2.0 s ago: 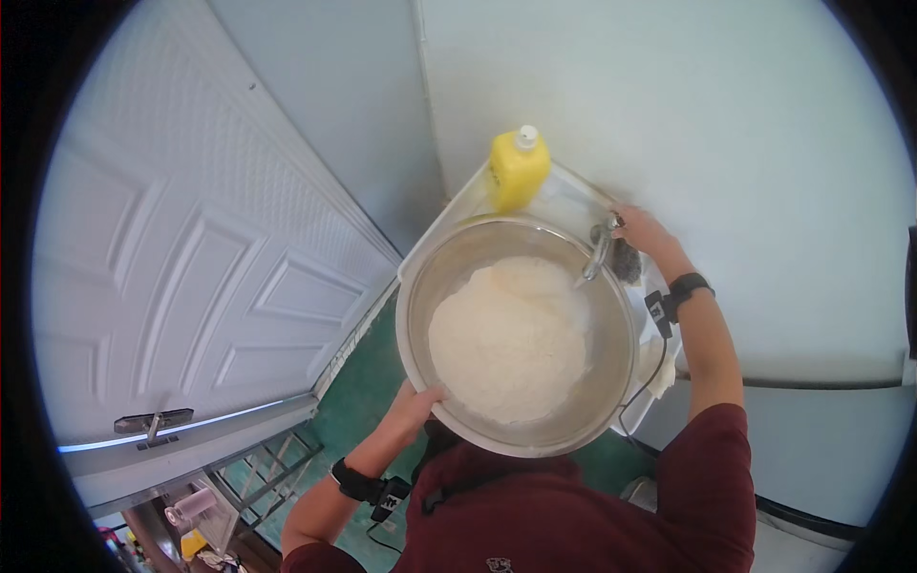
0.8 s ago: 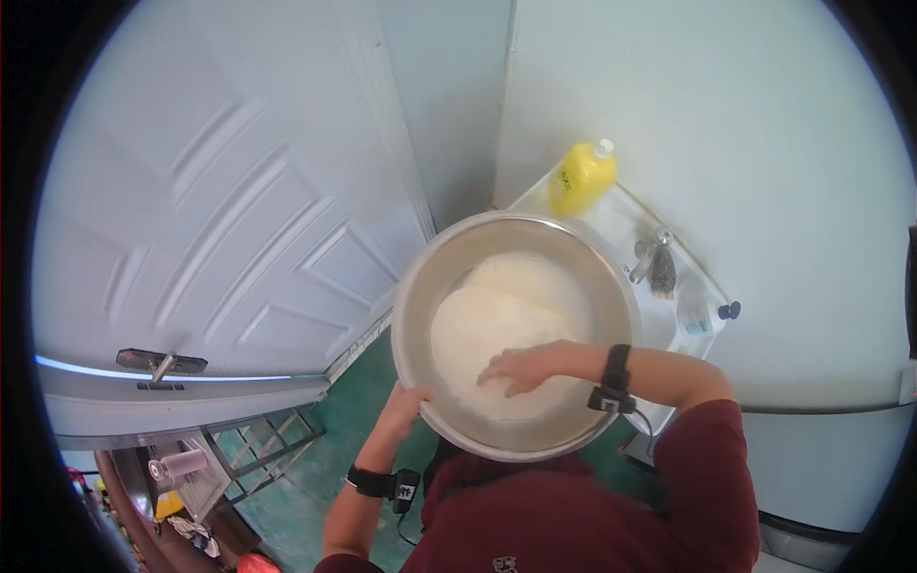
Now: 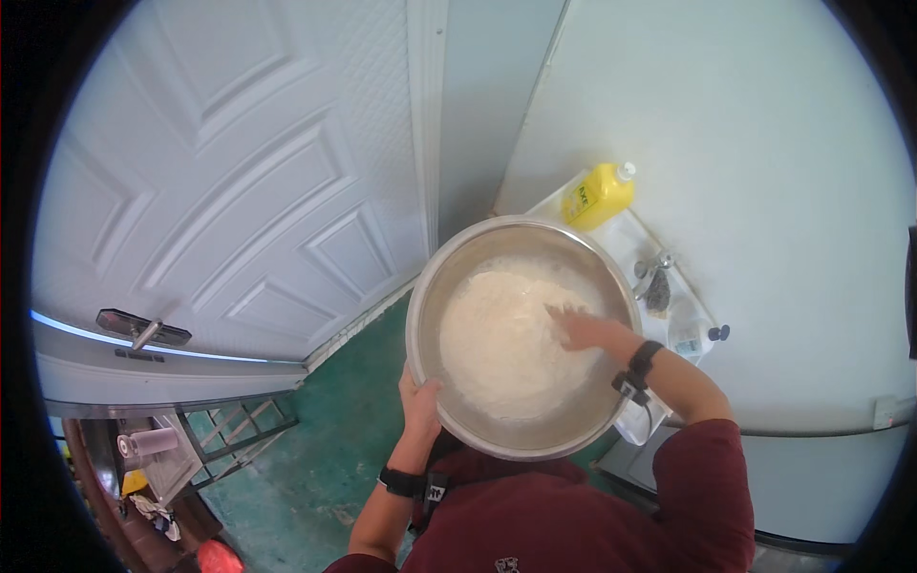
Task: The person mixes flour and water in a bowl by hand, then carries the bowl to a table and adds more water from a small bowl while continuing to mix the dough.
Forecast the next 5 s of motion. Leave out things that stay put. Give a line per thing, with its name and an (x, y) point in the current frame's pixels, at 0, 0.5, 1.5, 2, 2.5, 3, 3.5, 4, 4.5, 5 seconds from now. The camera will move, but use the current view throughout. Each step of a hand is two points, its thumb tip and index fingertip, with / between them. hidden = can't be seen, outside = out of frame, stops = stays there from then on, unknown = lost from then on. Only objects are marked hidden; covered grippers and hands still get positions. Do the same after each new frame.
large steel mixing bowl of flour: (523, 338) (527, 335) (532, 334) (534, 335) (538, 335) (539, 334) (543, 331) stops
left hand: (441, 388)/(428, 350) (446, 382)/(433, 341) (449, 370)/(438, 338) (451, 370)/(442, 335) (454, 370)/(445, 336) (454, 368)/(446, 334) (459, 367)/(451, 332) (466, 358)/(462, 326) stops
right hand: (560, 342)/(548, 310) (490, 378)/(476, 361) (489, 339)/(488, 327) (556, 378)/(553, 374) (565, 337)/(563, 323) (491, 357)/(483, 349) (565, 321)/(570, 309) (510, 362)/(503, 351) (542, 395)/(545, 375) (554, 296)/(572, 282)

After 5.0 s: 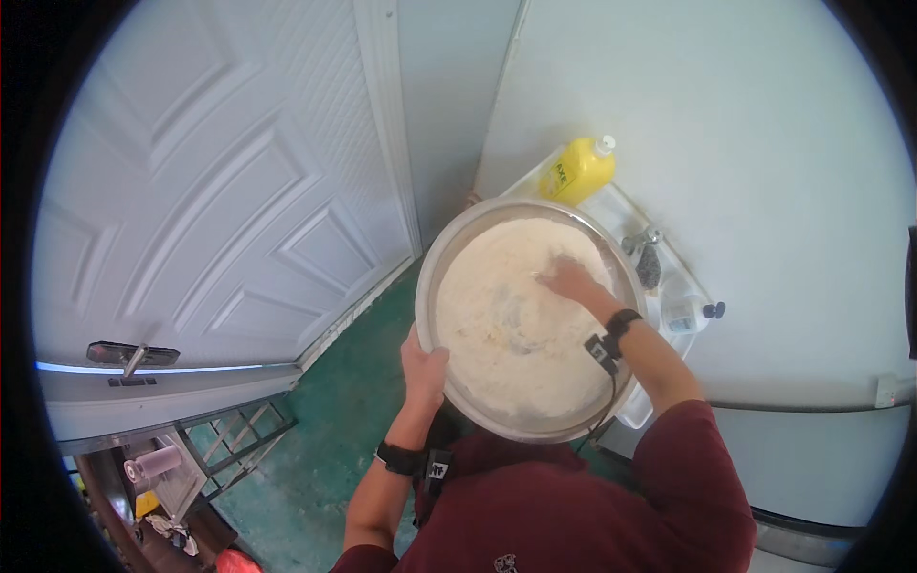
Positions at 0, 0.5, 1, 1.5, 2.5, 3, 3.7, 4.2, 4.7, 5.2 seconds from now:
large steel mixing bowl of flour: (532, 319) (535, 318) (540, 317) (543, 320) (548, 314) (566, 306) (578, 302) stops
left hand: (443, 352)/(440, 320) (446, 351)/(442, 318) (461, 345)/(456, 305) (461, 351)/(454, 303) (463, 331)/(459, 286) (489, 326)/(484, 286) (514, 322)/(506, 284) stops
right hand: (536, 278)/(555, 262) (514, 389)/(514, 367) (556, 331)/(557, 320) (553, 389)/(548, 358) (569, 322)/(570, 310) (611, 285)/(605, 296) (638, 235)/(648, 250) (639, 233)/(652, 241) stops

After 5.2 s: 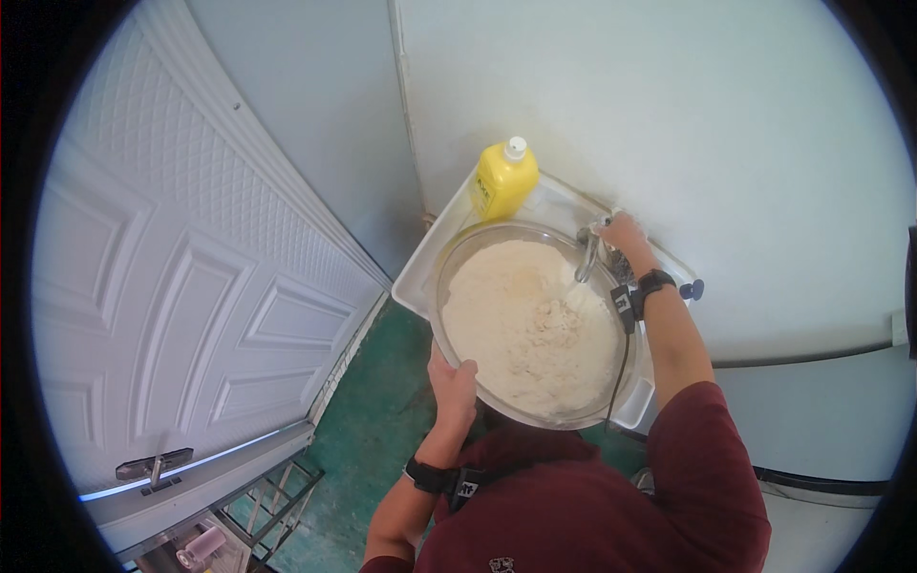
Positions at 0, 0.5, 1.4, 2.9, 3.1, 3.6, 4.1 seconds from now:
large steel mixing bowl of flour: (533, 325) (533, 325) (493, 337) (454, 358) (454, 357) (460, 356) (451, 363)
left hand: (470, 367)/(457, 329) (472, 367)/(458, 330) (427, 406)/(403, 361) (385, 446)/(361, 418) stops
right hand: (595, 229)/(613, 222) (595, 226)/(614, 226) (605, 258)/(605, 258) (533, 431)/(478, 427) (529, 459)/(479, 451) (510, 458)/(461, 448) (499, 464)/(451, 450)

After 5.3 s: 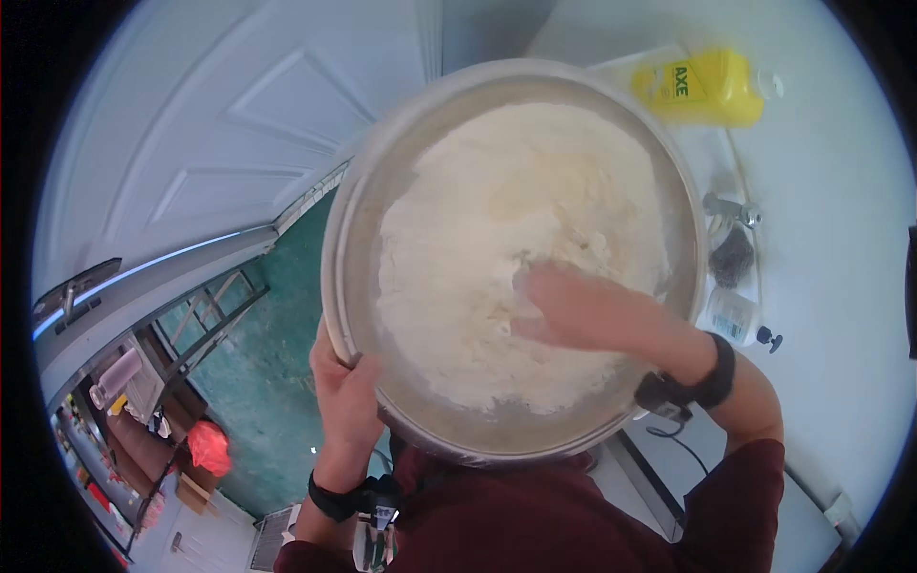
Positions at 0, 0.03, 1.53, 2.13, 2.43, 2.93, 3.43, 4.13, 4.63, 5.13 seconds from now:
large steel mixing bowl of flour: (514, 262) (515, 263) (524, 254) (522, 255) (521, 255) (526, 254) (544, 273) (371, 298) (215, 416) (232, 467)
right hand: (520, 329)/(531, 301) (518, 309)/(530, 282) (695, 502)/(632, 503) (685, 516)/(630, 515) (679, 517)/(628, 519) (563, 332)/(555, 309) (582, 212)/(586, 189) (395, 324)/(383, 305) (248, 377)/(233, 355) (252, 473)/(252, 478)

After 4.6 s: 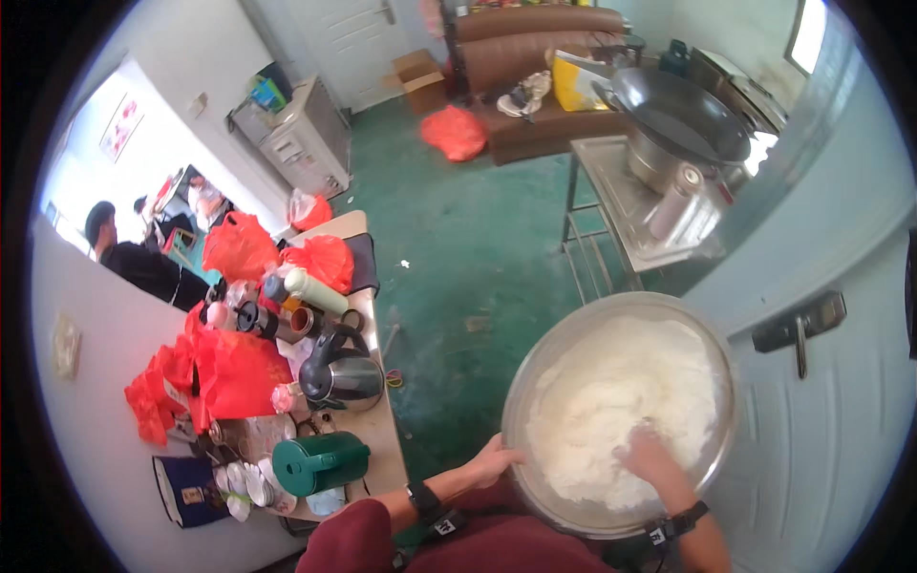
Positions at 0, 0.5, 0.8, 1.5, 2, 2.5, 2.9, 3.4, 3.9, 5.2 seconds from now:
large steel mixing bowl of flour: (620, 415) (526, 316) (501, 257) (423, 175) (407, 154) (381, 137) (343, 143) (302, 148) (270, 167) (202, 213)
left hand: (527, 458)/(534, 436) (469, 403)/(457, 384) (456, 345)/(447, 333) (397, 231)/(388, 235) (401, 182)/(395, 195) (385, 153)/(379, 166) (346, 159)/(342, 172) (309, 157)/(305, 168) (282, 164)/(278, 179) (203, 217)/(203, 228)
right hand: (618, 453)/(634, 435) (497, 320)/(486, 306) (530, 237)/(527, 229) (424, 116)/(417, 118) (386, 42)/(375, 47) (357, 43)/(348, 49) (338, 101)/(333, 108) (282, 156)/(281, 159) (290, 163)/(293, 165) (217, 214)/(216, 218)

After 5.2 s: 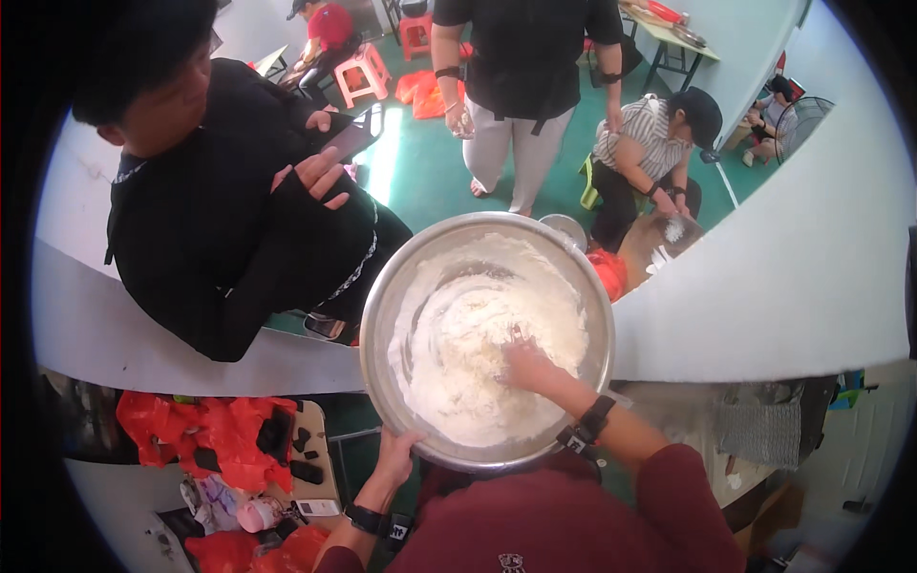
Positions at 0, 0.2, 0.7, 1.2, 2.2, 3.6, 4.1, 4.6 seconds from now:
large steel mixing bowl of flour: (487, 342) (489, 327) (498, 257) (480, 196) (526, 105) (593, 46) (629, 41) (666, 55)
left hand: (419, 434)/(411, 406) (425, 412)/(422, 388) (423, 326)/(419, 306) (411, 250)/(410, 241) (471, 117)/(464, 118) (547, 33)/(545, 39) (587, 21)/(588, 26) (634, 31)/(639, 37)
right hand: (495, 380)/(502, 350) (490, 375)/(497, 350) (494, 282)/(497, 267) (501, 265)/(509, 249) (526, 128)/(532, 124) (588, 62)/(596, 63) (605, 51)/(613, 57) (640, 56)/(644, 62)

